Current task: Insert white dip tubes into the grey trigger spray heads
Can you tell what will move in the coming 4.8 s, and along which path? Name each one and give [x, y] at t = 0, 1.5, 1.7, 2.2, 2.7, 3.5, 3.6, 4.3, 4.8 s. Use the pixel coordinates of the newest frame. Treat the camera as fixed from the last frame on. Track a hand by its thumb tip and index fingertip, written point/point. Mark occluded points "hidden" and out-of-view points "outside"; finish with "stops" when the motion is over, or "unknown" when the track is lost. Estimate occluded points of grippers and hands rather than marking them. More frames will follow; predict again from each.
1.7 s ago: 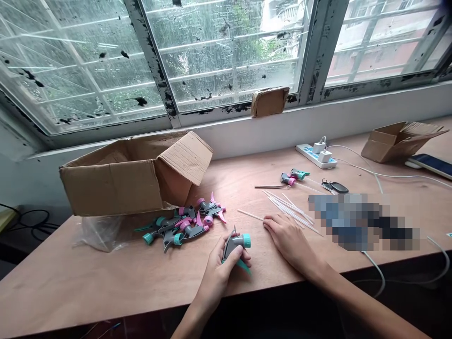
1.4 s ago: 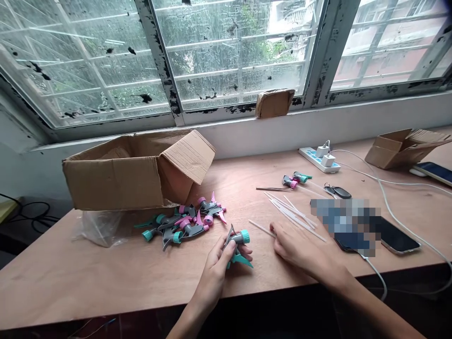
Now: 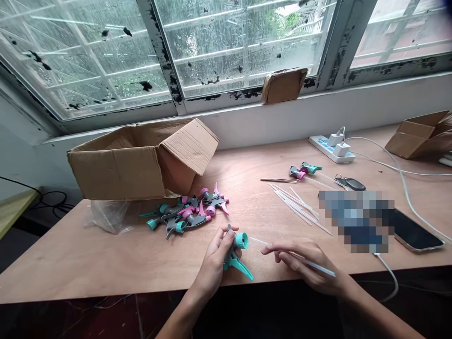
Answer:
grey spray head with teal trigger: [234, 247] [237, 253] [237, 254] [236, 255] [236, 255] [239, 257] [244, 260] [240, 248] [241, 248]
white dip tube: [291, 256] [289, 255] [288, 253] [288, 253] [288, 255] [291, 256] [297, 256] [268, 242] [265, 243]
left hand: [234, 230]/[238, 231] [241, 235]/[245, 247] [240, 235]/[243, 250] [242, 235]/[242, 251] [242, 235]/[241, 251] [245, 239]/[248, 256] [246, 241]/[251, 253] [252, 248]/[250, 243] [252, 248]/[249, 243]
right hand: [281, 258]/[264, 252] [274, 257]/[261, 253] [272, 253]/[261, 254] [271, 254]/[269, 266] [269, 255]/[266, 266] [266, 257]/[259, 269] [268, 257]/[259, 260] [268, 245]/[276, 247] [265, 245]/[276, 251]

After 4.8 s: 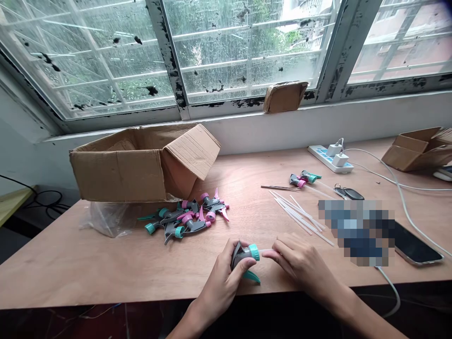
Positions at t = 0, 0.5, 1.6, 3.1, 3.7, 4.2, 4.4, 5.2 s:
grey spray head with teal trigger: [242, 256] [244, 263] [246, 264] [289, 176] stops
white dip tube: [267, 251] [268, 259] [270, 261] hidden hidden hidden hidden hidden
grey spray head with light pink trigger: [218, 206] [218, 206] [218, 206] [218, 207] [249, 248] [248, 245] [249, 246] [231, 233]
white dip tube: hidden hidden hidden hidden hidden [294, 210] [292, 211] [268, 238]
left hand: [253, 256]/[250, 251] [256, 262]/[254, 258] [259, 263]/[255, 248] [256, 257]/[257, 249] [257, 256]/[258, 262] [255, 253]/[256, 257] [256, 255]/[257, 257] [235, 236]/[242, 241]
right hand: [267, 254]/[277, 260] [271, 264]/[281, 273] [273, 264]/[278, 271] [224, 219]/[234, 219] [277, 243]/[273, 236] [299, 222]/[296, 216] [298, 221]/[299, 214] [279, 248]/[267, 242]

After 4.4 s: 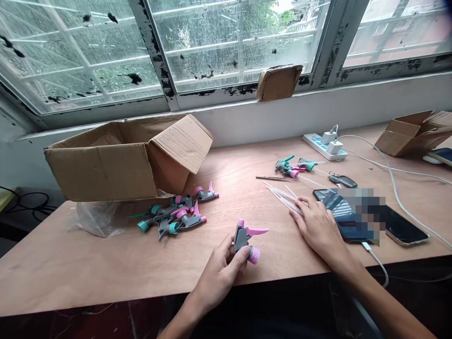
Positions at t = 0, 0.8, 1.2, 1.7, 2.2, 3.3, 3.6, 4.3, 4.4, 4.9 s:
grey spray head with light pink trigger: [243, 240] [224, 228] [222, 229] [226, 228] [225, 236] [235, 236] [237, 239] [243, 252] [240, 251] [245, 252]
white dip tube: [286, 202] [263, 229] [250, 239] [252, 241] [255, 240] [260, 243] [260, 246] [265, 249] [266, 249] [269, 251]
left hand: [251, 247]/[252, 250] [229, 230]/[237, 234] [225, 227]/[234, 236] [229, 230]/[237, 236] [238, 237]/[239, 236] [246, 241]/[248, 230] [250, 244]/[252, 229] [258, 258]/[258, 240] [258, 257]/[262, 244] [260, 261]/[261, 268]
right hand: [292, 211]/[293, 204] [273, 239]/[262, 234] [264, 250]/[254, 244] [263, 248]/[255, 245] [264, 245]/[256, 243] [269, 248]/[258, 248] [269, 251]/[257, 249] [266, 245]/[271, 251] [267, 245]/[275, 254] [273, 237]/[284, 259]

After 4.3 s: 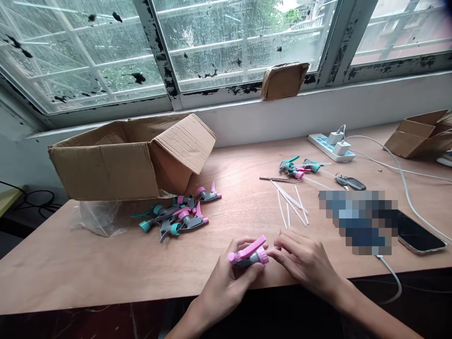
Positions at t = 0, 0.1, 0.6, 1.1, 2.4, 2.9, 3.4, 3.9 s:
grey spray head with light pink trigger: [246, 257] [244, 255] [249, 256] [250, 256] [241, 243] [266, 187] [261, 170] [261, 171]
white dip tube: [269, 253] [270, 254] [274, 256] [276, 259] [266, 252] [289, 198] [286, 187] [283, 178]
left hand: [262, 263]/[262, 243] [262, 262]/[266, 248] [264, 266]/[265, 272] [266, 265]/[268, 276] [255, 249]/[258, 262] [256, 251]/[251, 233] [266, 272]/[264, 247] [264, 278]/[268, 256]
right hand: [271, 249]/[276, 255] [271, 249]/[279, 258] [277, 241]/[289, 264] [278, 245]/[288, 269] [270, 256]/[273, 260] [288, 195]/[290, 194] [262, 171]/[260, 170] [215, 206]/[209, 198]

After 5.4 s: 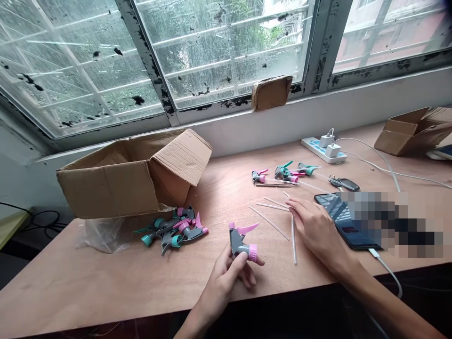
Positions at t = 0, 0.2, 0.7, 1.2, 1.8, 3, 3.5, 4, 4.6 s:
grey spray head with light pink trigger: [239, 243] [230, 239] [231, 243] [224, 252] [229, 252] [233, 253] [234, 251] [235, 252] [231, 253]
white dip tube: [290, 198] [289, 208] [285, 232] [286, 240] [286, 254] [284, 251] [284, 250] [288, 248] [280, 243]
left hand: [247, 251]/[253, 250] [236, 245]/[246, 247] [228, 242]/[243, 257] [231, 248]/[234, 250] [230, 241]/[240, 253] [239, 248]/[249, 257] [239, 248]/[247, 249] [239, 248]/[246, 250] [237, 247]/[240, 248]
right hand: [293, 210]/[285, 203] [286, 218]/[277, 214] [273, 236]/[273, 240] [284, 238]/[276, 245] [281, 254]/[272, 255] [271, 254]/[268, 254] [269, 255]/[266, 256] [269, 254]/[267, 254] [274, 244]/[279, 267]

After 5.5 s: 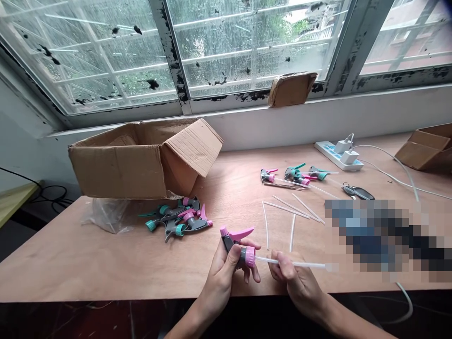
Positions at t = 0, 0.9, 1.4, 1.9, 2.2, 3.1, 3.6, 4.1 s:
grey spray head with light pink trigger: [236, 249] [239, 249] [263, 210] [275, 167] [276, 170] [278, 179] stops
white dip tube: [292, 264] [298, 270] [301, 221] [309, 174] [281, 167] hidden hidden hidden
grey spray head with magenta trigger: [198, 224] [198, 224] [198, 224] [198, 224] [198, 224] [237, 230] [255, 258] [234, 233]
left hand: [241, 244]/[252, 239] [241, 241]/[254, 243] [240, 244]/[251, 245] [259, 261]/[262, 255] [268, 272]/[272, 268] [271, 278]/[278, 274] [242, 255]/[273, 290] [234, 232]/[244, 245]
right hand: [274, 254]/[280, 283] [259, 263]/[251, 281] [279, 213]/[283, 233] [277, 159]/[280, 171] [253, 181]/[255, 182] [230, 247]/[219, 224] [260, 267]/[244, 248] [274, 242]/[255, 233]

